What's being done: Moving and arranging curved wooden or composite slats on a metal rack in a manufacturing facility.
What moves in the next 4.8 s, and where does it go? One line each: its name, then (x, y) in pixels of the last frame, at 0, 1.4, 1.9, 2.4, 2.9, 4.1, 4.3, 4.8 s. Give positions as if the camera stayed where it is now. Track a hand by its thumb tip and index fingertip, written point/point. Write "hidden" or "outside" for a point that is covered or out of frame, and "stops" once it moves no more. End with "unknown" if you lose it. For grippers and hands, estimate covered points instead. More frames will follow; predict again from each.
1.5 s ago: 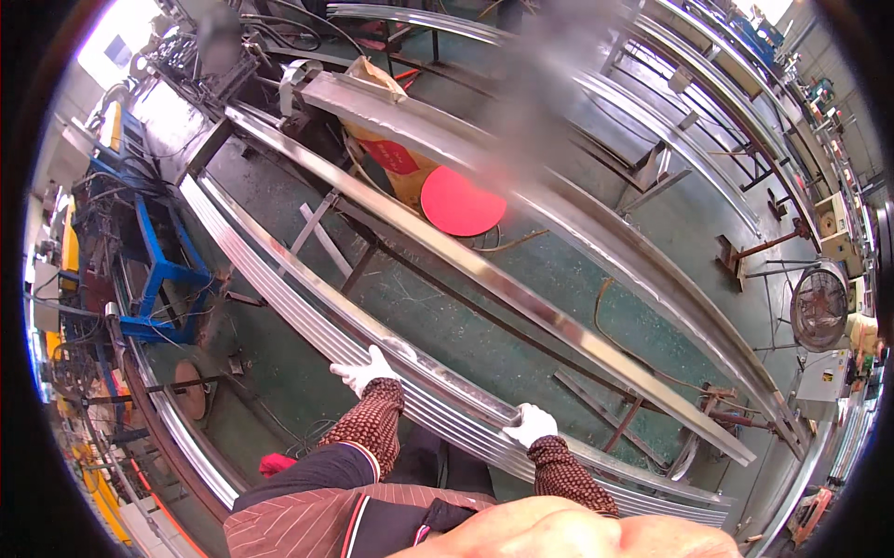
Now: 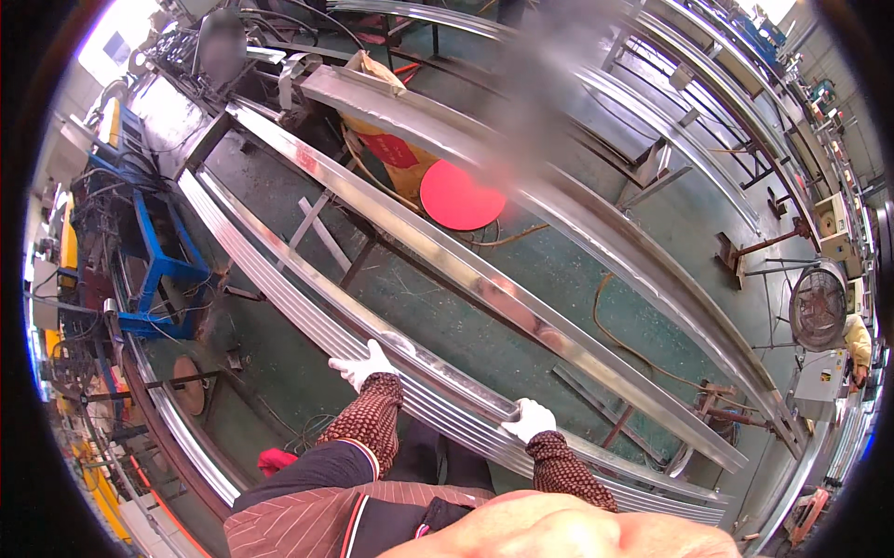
long shiny metal slat: (444, 382) (421, 367) (425, 369) (415, 369) (415, 369) hidden hidden hidden
long shiny metal slat: (448, 371) (439, 353) (450, 325) (455, 327) (431, 364) hidden hidden hidden
right hand: (501, 427)/(517, 408) (507, 391)/(509, 386) (493, 408)/(499, 404) (522, 369)/(530, 359) (499, 412)/(508, 405) (512, 337)/(524, 301) (513, 339)/(530, 291) (518, 332)/(537, 286)

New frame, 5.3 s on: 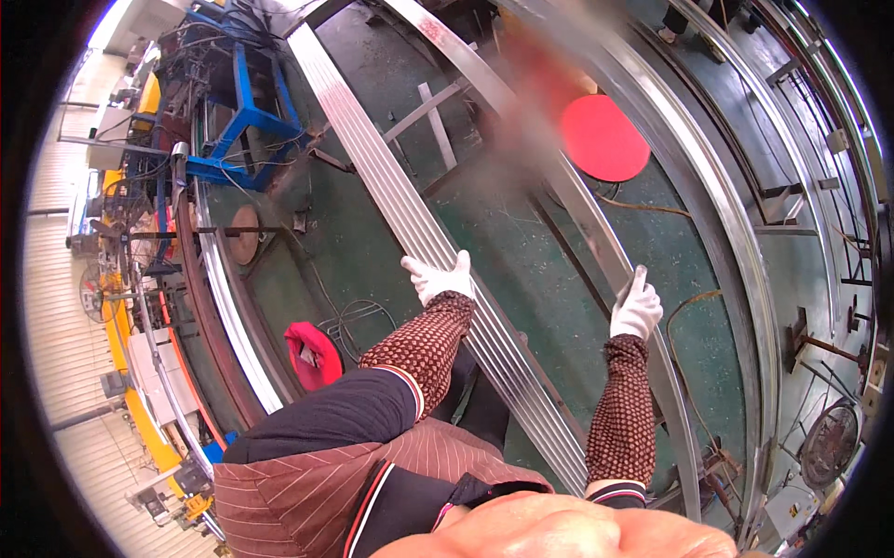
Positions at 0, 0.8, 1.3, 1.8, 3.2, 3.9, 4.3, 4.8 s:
long shiny metal slat: (584, 219) (582, 204) (526, 279) (520, 306) (508, 304) (501, 316) hidden hidden
long shiny metal slat: (594, 212) (586, 198) (533, 272) (551, 278) (576, 266) (576, 266) (568, 267) (532, 289)
right hand: (619, 299)/(644, 268) (643, 329)/(657, 314) (586, 418)/(600, 402) (617, 384)/(633, 375) (548, 360)/(558, 372) (539, 373)/(546, 369) (592, 353)/(618, 335) (605, 423)/(609, 413)

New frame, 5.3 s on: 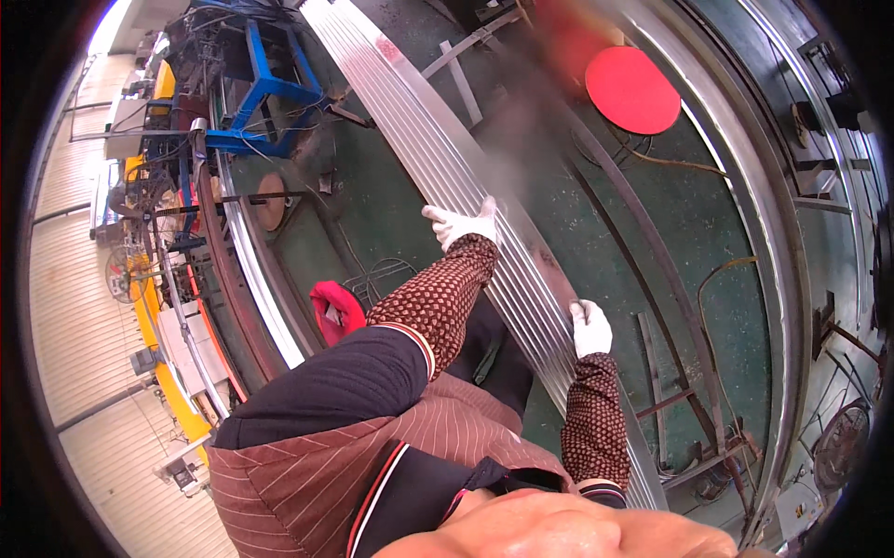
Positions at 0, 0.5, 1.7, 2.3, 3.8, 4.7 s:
long shiny metal slat: (538, 258) (561, 291) (593, 315) (592, 311) (590, 303) (592, 298)
left hand: (492, 203)/(421, 212) (494, 207)/(425, 197) (535, 220)/(535, 202) stops
right hand: (576, 304)/(580, 303) (609, 383)/(632, 375) (620, 365)/(641, 359) (623, 361)/(640, 358) (630, 352)/(634, 349) (630, 348)/(633, 345)

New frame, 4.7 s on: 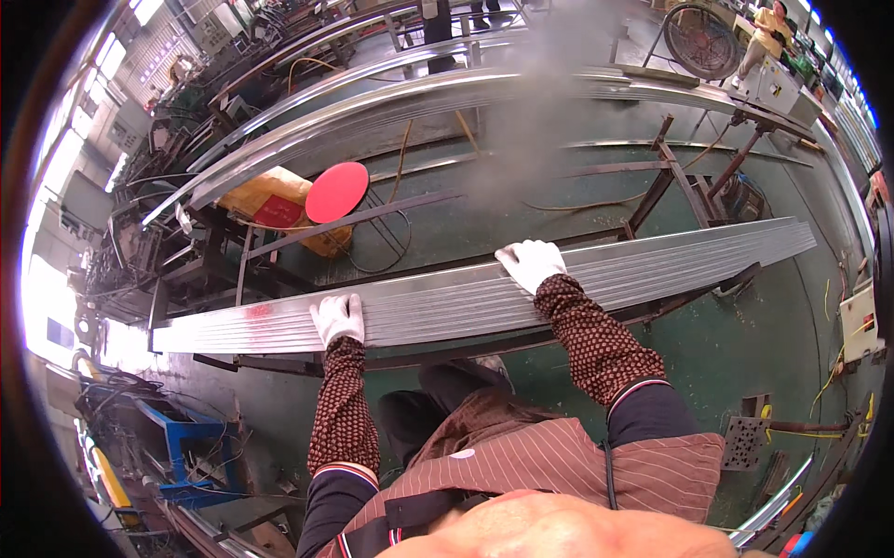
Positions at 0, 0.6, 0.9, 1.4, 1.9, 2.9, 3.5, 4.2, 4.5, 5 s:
long shiny metal slat: (433, 278) (431, 278) (431, 278) (431, 278) (431, 278) (417, 287) hidden hidden hidden hidden
long shiny metal slat: hidden hidden hidden hidden hidden (418, 191) (388, 222) (411, 260) (429, 277) (426, 279)
left hand: (355, 297)/(348, 299) (356, 297)/(350, 300) (356, 297)/(350, 300) (356, 297)/(351, 299) (357, 297)/(350, 299) (361, 296)/(356, 300) (367, 291)/(367, 299) (357, 297)/(354, 302) stops

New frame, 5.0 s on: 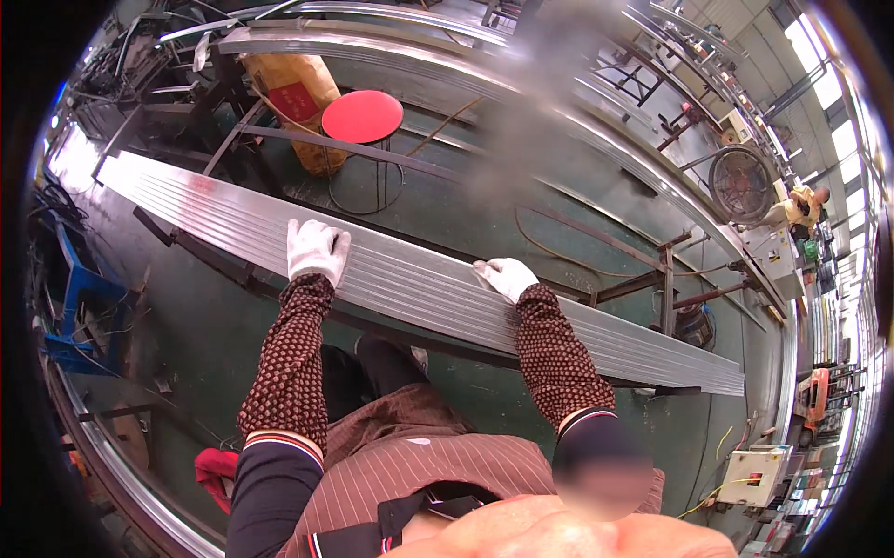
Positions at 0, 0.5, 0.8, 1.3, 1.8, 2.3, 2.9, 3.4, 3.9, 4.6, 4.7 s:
long shiny metal slat: (419, 254) (419, 253) (420, 255) (420, 255) (422, 254) (390, 245) (395, 234) (399, 248) (415, 258) hidden hidden
right hand: (473, 265)/(487, 281) (474, 265)/(488, 282) (474, 265)/(488, 280) (473, 264)/(491, 284) (473, 265)/(489, 284) (482, 264)/(493, 271) (470, 245)/(487, 266) (471, 260)/(485, 270) (463, 249)/(474, 268) stops

